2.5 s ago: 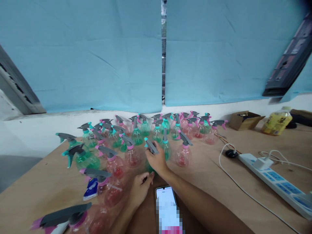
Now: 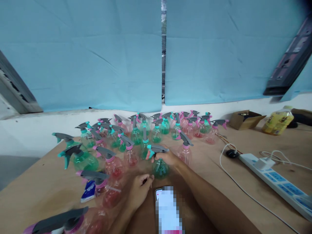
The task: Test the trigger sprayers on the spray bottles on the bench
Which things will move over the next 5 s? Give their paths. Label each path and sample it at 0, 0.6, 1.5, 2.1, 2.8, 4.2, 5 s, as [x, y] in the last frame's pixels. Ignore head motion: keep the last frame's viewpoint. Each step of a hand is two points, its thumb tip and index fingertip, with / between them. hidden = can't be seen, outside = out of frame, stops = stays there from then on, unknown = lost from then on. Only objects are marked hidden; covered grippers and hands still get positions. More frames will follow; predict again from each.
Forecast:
green spray bottle: [159, 164] [159, 164] [159, 164] [165, 151] [162, 145] [163, 142] [163, 142]
pink spray bottle: [185, 151] [185, 151] [185, 151] [185, 151] [185, 151] [172, 167] [162, 166]
right hand: [156, 158]/[151, 159] [156, 158]/[150, 158] [155, 158]/[148, 158] [162, 146]/[168, 133] [159, 140]/[165, 130] [163, 159]/[156, 155] [158, 160]/[152, 159]

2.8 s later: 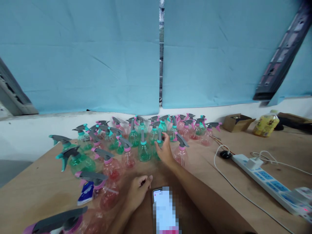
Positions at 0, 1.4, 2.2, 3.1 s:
pink spray bottle: [181, 154] [169, 167] [160, 167] [159, 168]
right hand: [156, 142]/[162, 133] [160, 160]/[153, 156] [155, 161]/[149, 160] [154, 162]/[147, 160]

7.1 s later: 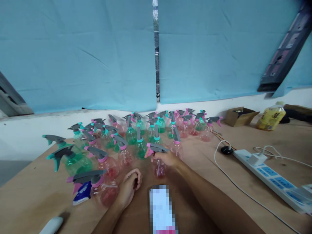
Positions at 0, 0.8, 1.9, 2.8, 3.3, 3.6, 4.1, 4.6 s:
pink spray bottle: [159, 164] [159, 164] [191, 167] [194, 152] stops
pink spray bottle: [104, 190] [104, 190] [104, 190] [104, 190] [124, 183] [145, 170] [151, 169] [155, 166]
left hand: [140, 177]/[138, 182] [141, 179]/[141, 182] [146, 177]/[149, 180] unknown
right hand: [155, 158]/[149, 157] [154, 157]/[147, 154] [190, 162]/[191, 149] [208, 151]/[223, 147] [179, 182]/[179, 177] [151, 170]/[153, 160] [147, 160]/[143, 158] [151, 160]/[147, 160]

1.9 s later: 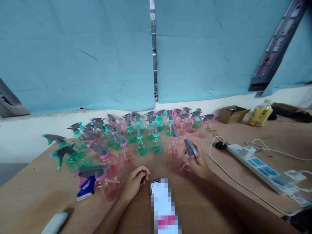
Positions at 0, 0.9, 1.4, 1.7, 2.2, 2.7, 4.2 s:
pink spray bottle: [188, 160] [190, 147] stops
pink spray bottle: [107, 184] [107, 184] [126, 177] [146, 163] [151, 164] [155, 160] [156, 159]
right hand: [186, 155]/[187, 144] [203, 145]/[215, 141] [177, 172]/[177, 167] [151, 164]/[152, 155] [147, 155]/[143, 153] [151, 155]/[147, 155] [153, 155]/[146, 153]

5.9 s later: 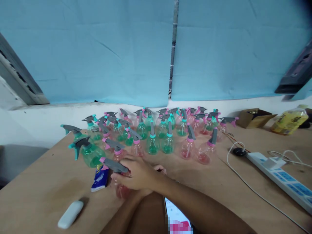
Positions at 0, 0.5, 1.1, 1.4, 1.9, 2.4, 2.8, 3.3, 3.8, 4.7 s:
pink spray bottle: [119, 154] [119, 154] [120, 152] [148, 146] [173, 156] [170, 161] stops
right hand: [113, 179]/[121, 173] [132, 159]/[126, 158] [122, 148]/[112, 144] [154, 132]/[152, 121] [174, 143]/[181, 129] [167, 155]/[159, 152] [169, 155]/[163, 154] [168, 155]/[163, 155] [168, 155]/[161, 154] [166, 154]/[160, 149]

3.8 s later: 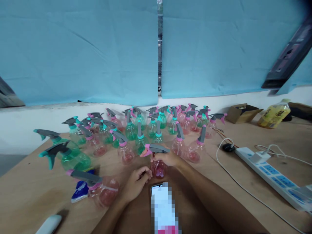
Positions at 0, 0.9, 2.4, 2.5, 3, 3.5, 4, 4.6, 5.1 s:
pink spray bottle: [158, 164] [157, 164] [104, 165] stops
pink spray bottle: [125, 150] [125, 150] [125, 150] [125, 150] [121, 151] [125, 149] [157, 154] [159, 162] [158, 162]
left hand: [150, 171]/[151, 179] [150, 171]/[151, 179] [146, 179]/[150, 174] [145, 179]/[149, 173] [149, 176]/[153, 179] [149, 176]/[151, 182] [150, 177]/[144, 187] [147, 179]/[141, 186] [148, 179]/[140, 186]
right hand: [154, 159]/[147, 158] [152, 157]/[146, 153] [90, 155]/[96, 155] [92, 157]/[98, 157] [105, 144]/[108, 133] [120, 138]/[126, 138] [154, 144]/[155, 143] [154, 156]/[145, 153] [155, 158]/[147, 157]

